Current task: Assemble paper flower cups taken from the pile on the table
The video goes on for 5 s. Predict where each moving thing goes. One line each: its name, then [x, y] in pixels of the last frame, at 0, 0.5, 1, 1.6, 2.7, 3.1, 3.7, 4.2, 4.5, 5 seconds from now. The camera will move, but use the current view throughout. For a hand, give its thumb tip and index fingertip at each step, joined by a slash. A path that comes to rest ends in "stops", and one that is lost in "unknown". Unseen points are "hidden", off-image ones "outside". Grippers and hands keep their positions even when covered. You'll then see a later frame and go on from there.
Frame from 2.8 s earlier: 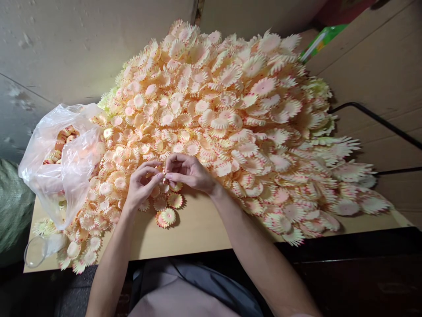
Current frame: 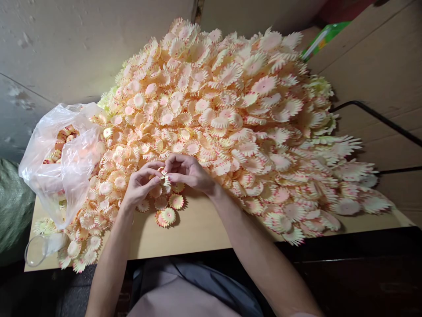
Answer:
left hand: [161, 180]/[163, 180] [160, 177]/[161, 181] [161, 178]/[161, 182] [162, 178]/[162, 182] [163, 181]/[161, 186] [164, 181]/[162, 187] [161, 182]/[160, 189] [161, 184]/[158, 190] [158, 186]/[154, 191] [158, 184]/[157, 190]
right hand: [166, 178]/[169, 174] [166, 178]/[165, 180] [166, 178]/[164, 182] [165, 178]/[164, 181] [164, 183]/[166, 186] [163, 183]/[166, 186] [162, 185]/[165, 188] stops

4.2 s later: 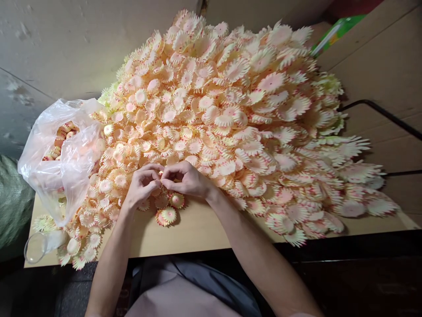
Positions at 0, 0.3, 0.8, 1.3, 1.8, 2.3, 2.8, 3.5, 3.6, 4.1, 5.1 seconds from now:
small cream paper flower cup: [160, 176] [159, 176] [160, 174] [160, 175] [161, 172] [160, 176] [160, 170] [160, 170] [160, 171] [196, 142] hidden
left hand: [162, 183]/[159, 189] [159, 184]/[155, 190] [158, 183]/[158, 189] [159, 183]/[159, 189] [154, 176]/[154, 184] [158, 174]/[160, 186] [162, 176]/[162, 185] [161, 177]/[162, 185] [161, 177]/[163, 185] [129, 171]/[133, 183] [201, 237]/[210, 229]
right hand: [163, 184]/[164, 188] [162, 186]/[164, 190] [163, 185]/[164, 188] [163, 186]/[163, 188] [168, 172]/[170, 176] [161, 179]/[163, 181] [164, 175]/[166, 179] [161, 178]/[164, 181] [162, 177]/[164, 180] [197, 143]/[199, 145] [189, 192]/[186, 191]

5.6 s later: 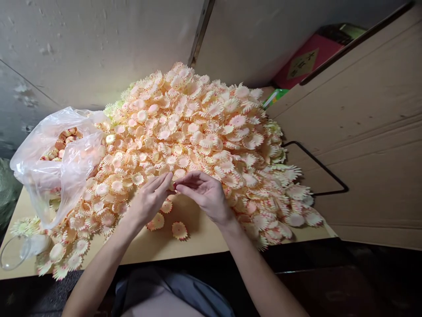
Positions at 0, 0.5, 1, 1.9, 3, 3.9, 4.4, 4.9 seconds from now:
stack of red-tipped paper flower cups: [173, 187] [156, 174] [156, 174] [159, 177] stops
left hand: [171, 192]/[176, 175] [157, 178]/[159, 171] [156, 181]/[156, 165] [160, 184]/[161, 169] [160, 185]/[162, 170] [159, 186]/[161, 171] [159, 186]/[161, 171] [159, 183]/[160, 169]
right hand: [179, 188]/[184, 182] [169, 162]/[172, 162] [159, 169]/[161, 168] [160, 180]/[163, 173] [161, 181]/[162, 173] [161, 181]/[160, 173] [161, 181]/[161, 173] [161, 177]/[162, 172]

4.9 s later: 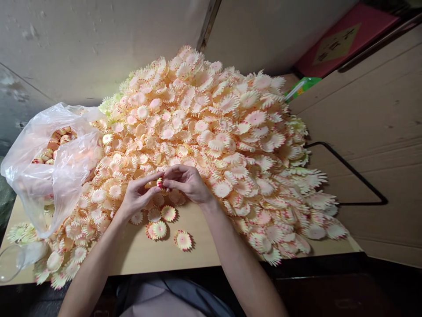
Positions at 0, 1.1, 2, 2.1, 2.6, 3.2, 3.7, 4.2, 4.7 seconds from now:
left hand: [161, 190]/[162, 173] [161, 190]/[163, 174] [150, 183]/[153, 185] [151, 183]/[153, 185] [153, 182]/[150, 182] [150, 181]/[155, 179] [157, 184]/[155, 180] [151, 179]/[139, 180] [150, 181]/[134, 181]
right hand: [163, 185]/[164, 178] [163, 186]/[164, 179] [161, 183]/[166, 179] [161, 184]/[166, 181] [159, 184]/[162, 181] [162, 180]/[163, 178] [157, 184]/[162, 177] [161, 183]/[168, 177] [169, 190]/[181, 183]

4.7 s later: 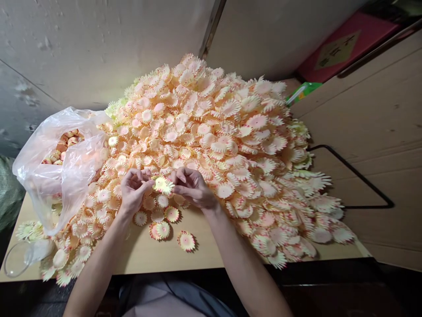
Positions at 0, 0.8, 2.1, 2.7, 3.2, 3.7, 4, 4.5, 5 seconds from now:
stack of red-tipped paper flower cups: [162, 185] [160, 178] [140, 177] [163, 179] [161, 179] [162, 180] [162, 181] stops
left hand: [154, 182]/[139, 182] [157, 182]/[153, 179] [144, 177]/[138, 177] [165, 186]/[161, 182] [161, 183]/[156, 181] [162, 185]/[156, 183] [163, 187]/[157, 184] [165, 189]/[159, 188] [166, 189]/[162, 192]
right hand: [173, 189]/[185, 184] [160, 183]/[165, 180] [171, 179]/[174, 185] [167, 182]/[164, 189] [166, 184]/[164, 187] [164, 186]/[164, 188] [164, 186]/[164, 188] [166, 186]/[165, 189] [166, 189]/[165, 191]

